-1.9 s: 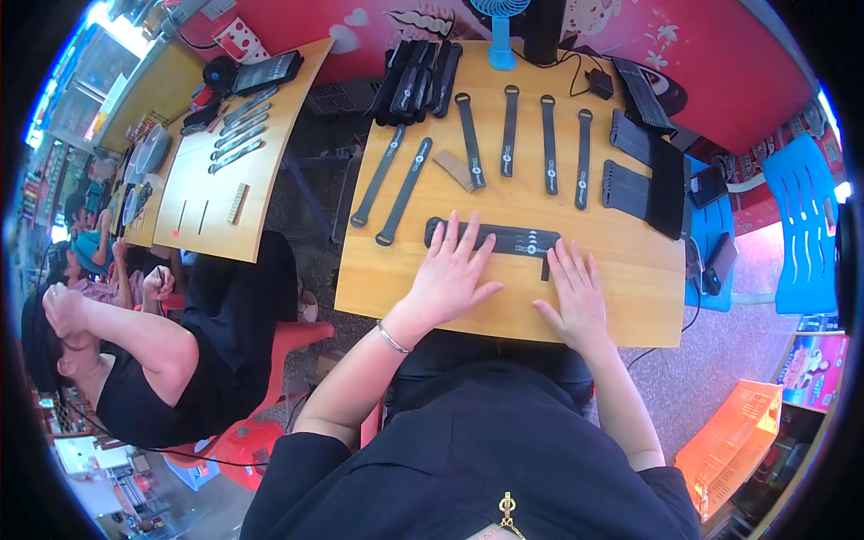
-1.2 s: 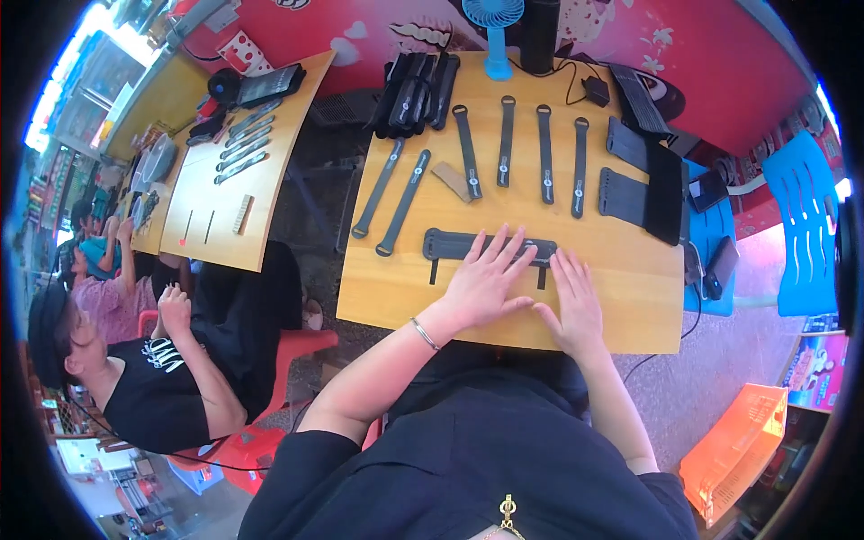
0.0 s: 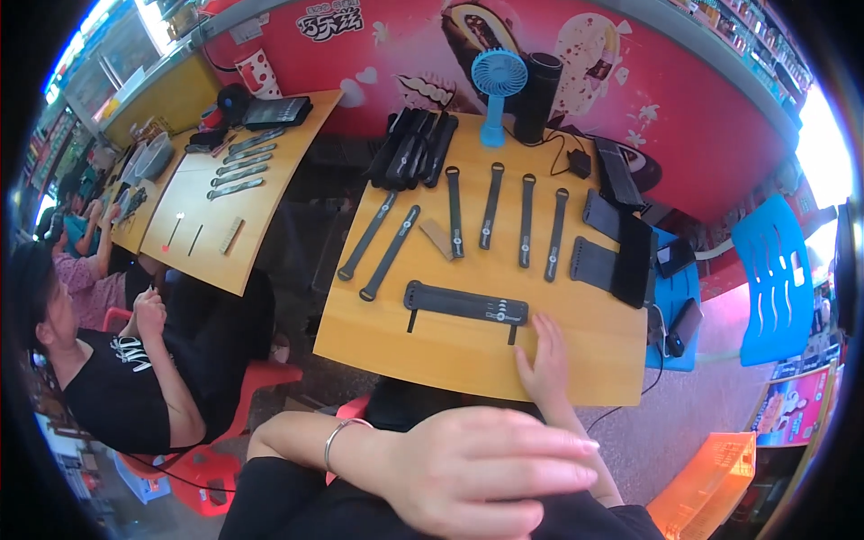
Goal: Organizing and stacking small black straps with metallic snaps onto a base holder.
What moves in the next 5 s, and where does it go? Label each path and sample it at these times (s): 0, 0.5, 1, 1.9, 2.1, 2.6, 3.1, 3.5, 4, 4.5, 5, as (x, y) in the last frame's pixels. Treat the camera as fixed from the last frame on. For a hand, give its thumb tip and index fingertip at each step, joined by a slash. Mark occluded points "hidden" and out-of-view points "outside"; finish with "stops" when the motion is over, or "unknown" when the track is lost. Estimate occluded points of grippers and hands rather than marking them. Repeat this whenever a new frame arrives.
left hand: outside/(566, 511) (516, 537)/outside (503, 485)/(508, 529) (318, 481)/(325, 473) (321, 496)/(339, 491) (336, 487)/(353, 480) (330, 489)/(353, 478) (339, 494)/(367, 472) (341, 482)/(347, 482) (347, 458)/(346, 459) (444, 340)/(455, 357)
right hand: (523, 348)/(540, 316) (530, 344)/(545, 312) (530, 345)/(547, 313) (532, 343)/(547, 315) (531, 343)/(547, 315) (531, 340)/(552, 310) (531, 341)/(551, 311) (527, 341)/(547, 311) (526, 342)/(539, 315) (527, 343)/(537, 321) (533, 324)/(553, 295)

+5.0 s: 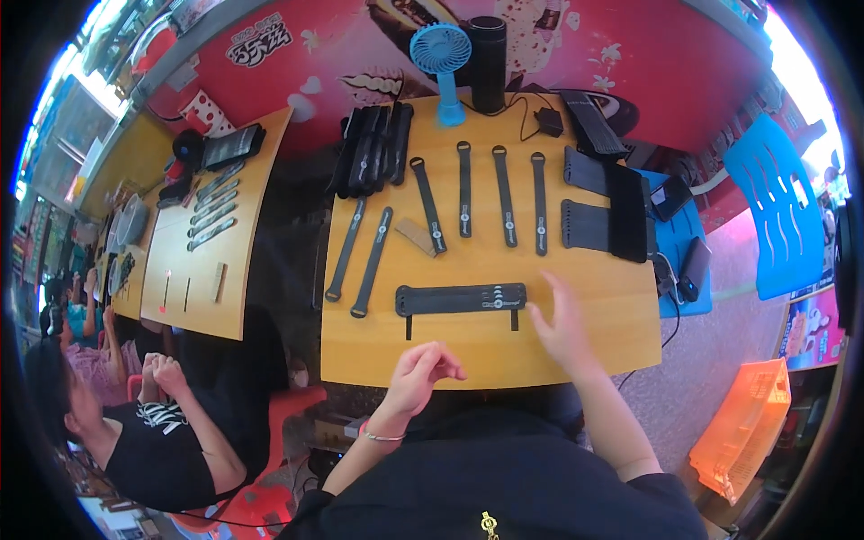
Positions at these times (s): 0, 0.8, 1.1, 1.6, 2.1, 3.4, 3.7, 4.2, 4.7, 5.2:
black strap with loop and white logo: (540, 202) (538, 202) (525, 203) (559, 211) (557, 210) (562, 176) (597, 196) (601, 299) (615, 300) (615, 300)
black strap with loop and white logo: (505, 196) (505, 196) (505, 196) (510, 216) (531, 208) (516, 190) (517, 188) (513, 211) stops
black strap with loop and white logo: (464, 189) (464, 189) (464, 189) (464, 189) (464, 189) (464, 189) (464, 189) (464, 189) (466, 204) (446, 202)
left hand: (446, 346)/(461, 360) (460, 338)/(476, 339) (462, 338)/(478, 336) (461, 335)/(480, 334) (526, 235)/(525, 204) (533, 239)/(527, 196) (534, 240)/(528, 195) (505, 215)/(515, 189) (480, 247)/(495, 236) (471, 240)/(475, 241)
right hand: (536, 306)/(550, 272) (540, 228)/(551, 189) (539, 222)/(552, 197) (577, 229)/(583, 223) (578, 230)/(582, 223) (591, 189)/(579, 199) (637, 214)/(625, 227) (641, 318)/(644, 311) (515, 262)/(505, 232) (497, 282)/(502, 234)

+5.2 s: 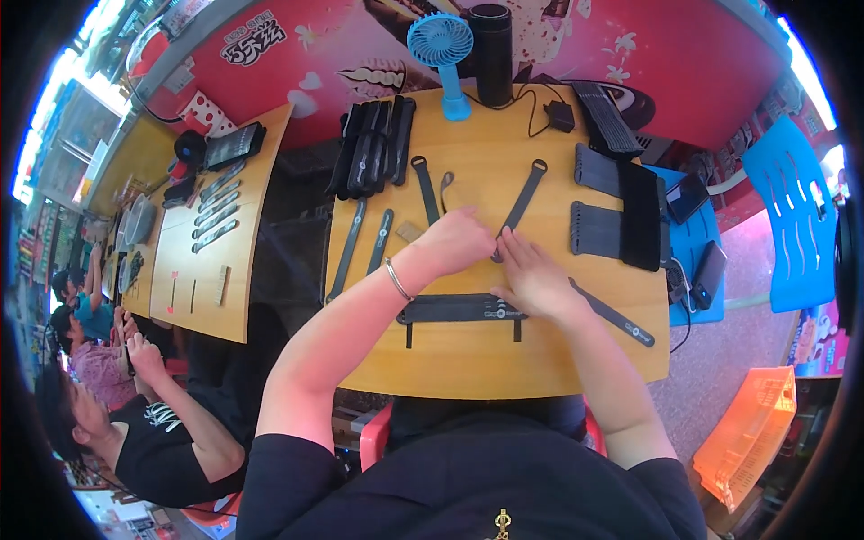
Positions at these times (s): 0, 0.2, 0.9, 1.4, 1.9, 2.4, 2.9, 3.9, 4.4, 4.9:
black strap with loop and white logo: (612, 315) (612, 315) (612, 315) (598, 313) (592, 317) (535, 360) (453, 384) (452, 319) stops
black strap with loop and white logo: (447, 204) (420, 224) (470, 196) stops
left hand: (474, 243)/(478, 244) (467, 254)/(466, 255) (476, 235)/(496, 221) (425, 357)/(434, 356) (420, 388)/(429, 388) (438, 400)/(421, 356) (425, 368)/(430, 358) (404, 324)/(402, 316) stops
right hand: (500, 287)/(507, 236) (497, 287)/(505, 236) (532, 264)/(534, 232) (625, 318)/(631, 294) (623, 329)/(631, 317) (586, 362)/(585, 351) (532, 380)/(528, 370) (541, 319)/(540, 307) stops

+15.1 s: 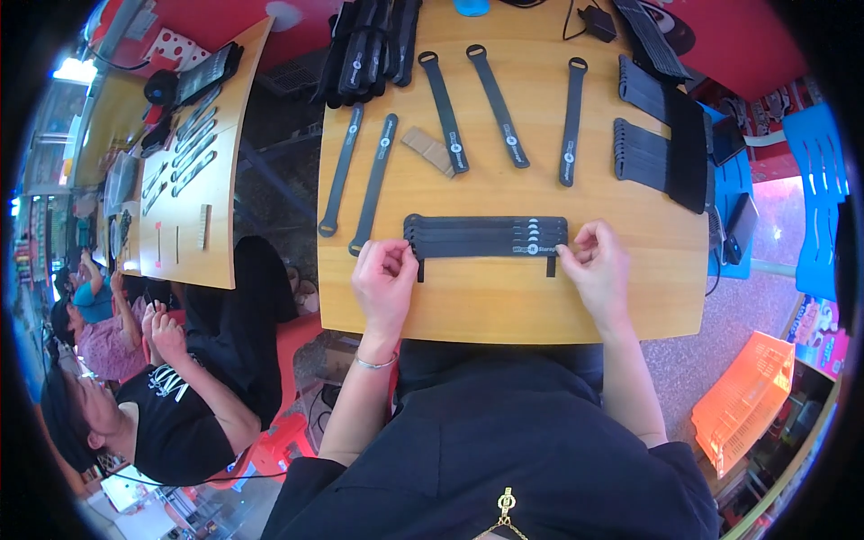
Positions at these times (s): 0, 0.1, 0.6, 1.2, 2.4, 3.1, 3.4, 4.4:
left hand: (411, 247)/(407, 243) (412, 247)/(407, 243) (396, 255)/(392, 238) (479, 291)/(470, 239) (528, 437)/(551, 424) outside outside outside
right hand: (565, 244)/(583, 242) (566, 243)/(584, 239) (574, 239)/(582, 232) (479, 314)/(497, 250) (593, 260)/(587, 235) (594, 245)/(591, 232) (592, 233)/(591, 217) (595, 172)/(598, 167)

